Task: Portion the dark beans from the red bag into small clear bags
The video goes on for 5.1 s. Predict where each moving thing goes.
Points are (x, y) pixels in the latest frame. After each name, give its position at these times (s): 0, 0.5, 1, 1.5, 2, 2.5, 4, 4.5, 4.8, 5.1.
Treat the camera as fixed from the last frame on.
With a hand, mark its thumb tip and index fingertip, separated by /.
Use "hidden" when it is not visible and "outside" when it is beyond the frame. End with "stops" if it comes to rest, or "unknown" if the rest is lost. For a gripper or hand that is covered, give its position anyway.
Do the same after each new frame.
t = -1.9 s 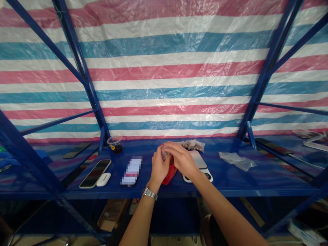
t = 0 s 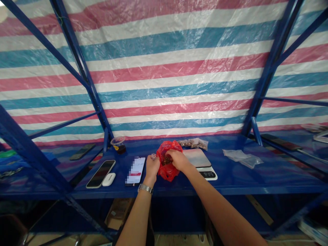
small clear zip bag: (153, 156) (155, 158) (156, 159) (157, 156) (164, 156) (162, 156) (154, 162) (157, 158) stops
small clear scoop: (168, 158) (172, 158) (169, 161) (169, 150) (167, 153) (165, 151) (173, 162) (173, 160) stops
right hand: (174, 160)/(166, 157) (178, 162)/(169, 160) (174, 163)/(166, 161) (170, 153)/(167, 149) (173, 157)/(161, 152) (172, 154)/(160, 150) (176, 165)/(171, 161) (177, 163)/(173, 158) (176, 160)/(170, 156) (177, 162)/(170, 158)

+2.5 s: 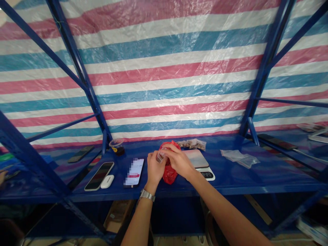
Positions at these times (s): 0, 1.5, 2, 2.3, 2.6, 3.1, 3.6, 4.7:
red plastic bag of beans: (170, 167) (167, 161) (168, 160) (169, 159) (167, 159) (166, 159) (166, 159) (166, 163)
small clear zip bag: (160, 157) (153, 163) (155, 160) (155, 160) (154, 160) (153, 159) (153, 159) (159, 159)
small clear scoop: (163, 152) (171, 163) (171, 162) (171, 159) (172, 160) (170, 161) (170, 158) (162, 156)
left hand: (165, 156)/(163, 156) (164, 165)/(161, 162) (163, 165)/(159, 159) unknown
right hand: (169, 156)/(158, 151) (174, 166)/(169, 162) (175, 164)/(172, 159) (174, 162)/(169, 157) (175, 163)/(168, 159) (172, 165)/(169, 161) (171, 160)/(167, 157) (166, 157)/(158, 155)

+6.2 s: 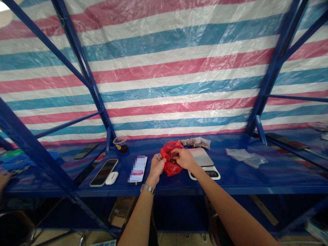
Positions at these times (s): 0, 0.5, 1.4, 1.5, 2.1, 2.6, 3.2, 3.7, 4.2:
red plastic bag of beans: (172, 159) (179, 156) stops
small clear zip bag: (159, 158) (161, 156) hidden hidden (158, 154) (165, 150) (173, 155) (193, 150) (199, 158)
small clear scoop: (174, 156) (170, 149) (165, 152) (166, 150) hidden hidden hidden (176, 157) (176, 157)
right hand: (175, 158)/(171, 155) (173, 151)/(169, 147) (171, 153)/(160, 150) (171, 151)/(162, 147) (162, 156)/(161, 156) (174, 143)/(172, 143) (176, 145)/(175, 140) (196, 142)/(194, 138) (205, 144)/(203, 143)

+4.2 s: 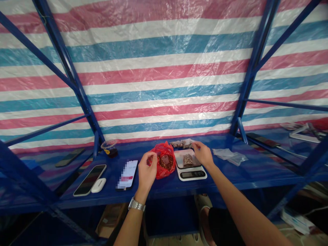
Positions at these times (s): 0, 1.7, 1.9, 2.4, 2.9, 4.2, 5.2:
small clear zip bag: (188, 159) (186, 157) (177, 156) (169, 159) (168, 161) (167, 160) (170, 164)
left hand: (156, 155)/(157, 156) (167, 158)/(168, 158) (172, 156)/(170, 152) (168, 153)/(170, 151) (166, 154)/(168, 153) (163, 153)/(165, 153) (168, 156)/(169, 159)
right hand: (194, 145)/(192, 145) (186, 146)/(185, 150) (179, 145)/(179, 149) (170, 150)/(170, 153) (166, 153)/(166, 156) (166, 153)/(165, 155) (168, 156)/(167, 158)

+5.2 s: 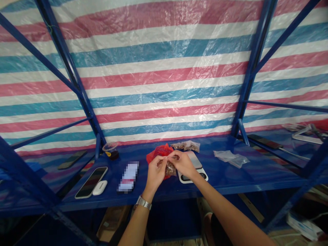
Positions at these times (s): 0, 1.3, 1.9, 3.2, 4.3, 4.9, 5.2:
small clear zip bag: (170, 166) (179, 147) stops
small clear zip bag: hidden (218, 155) (214, 146) (164, 163) (152, 167) (150, 166) (148, 165)
left hand: (168, 158)/(169, 161) (154, 155)/(160, 158) (169, 158)/(173, 161) (165, 165)/(165, 156) (160, 171)/(151, 162) (157, 170)/(149, 161) (156, 171)/(147, 160)
right hand: (168, 158)/(167, 160) (217, 156)/(220, 157) (212, 146)/(214, 147) (167, 167)/(166, 167) (172, 165)/(166, 163) (168, 169)/(163, 166) (167, 169)/(162, 165)

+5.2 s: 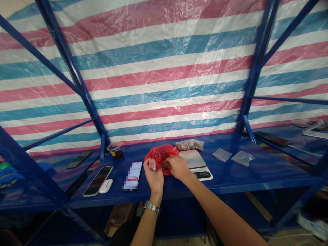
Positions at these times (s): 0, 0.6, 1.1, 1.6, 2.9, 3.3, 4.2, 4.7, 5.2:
red plastic bag of beans: (162, 159) (160, 159) (156, 156) (156, 156) (156, 156) (156, 156) (156, 156) (159, 159) (159, 157)
small clear zip bag: (152, 164) (151, 162) (158, 162) (163, 164) (164, 160) (160, 164) (156, 168) (156, 171) hidden
small clear scoop: (167, 165) (167, 162) (167, 155) (169, 160) (167, 157) (167, 160) (165, 165) (170, 165) (168, 163)
left hand: (159, 169)/(151, 159) (157, 162)/(152, 157) (163, 161)/(160, 157) (165, 165)/(163, 156) (165, 166)/(159, 156) (165, 167)/(163, 161) (160, 165)/(160, 163) (161, 163)/(162, 172) unknown
right hand: (171, 168)/(166, 164) (168, 165)/(164, 160) (169, 159)/(166, 153) (172, 162)/(163, 158) (167, 161)/(160, 157) (165, 164)/(158, 161) (170, 169)/(162, 166) (173, 169)/(169, 166) (171, 166)/(168, 163)

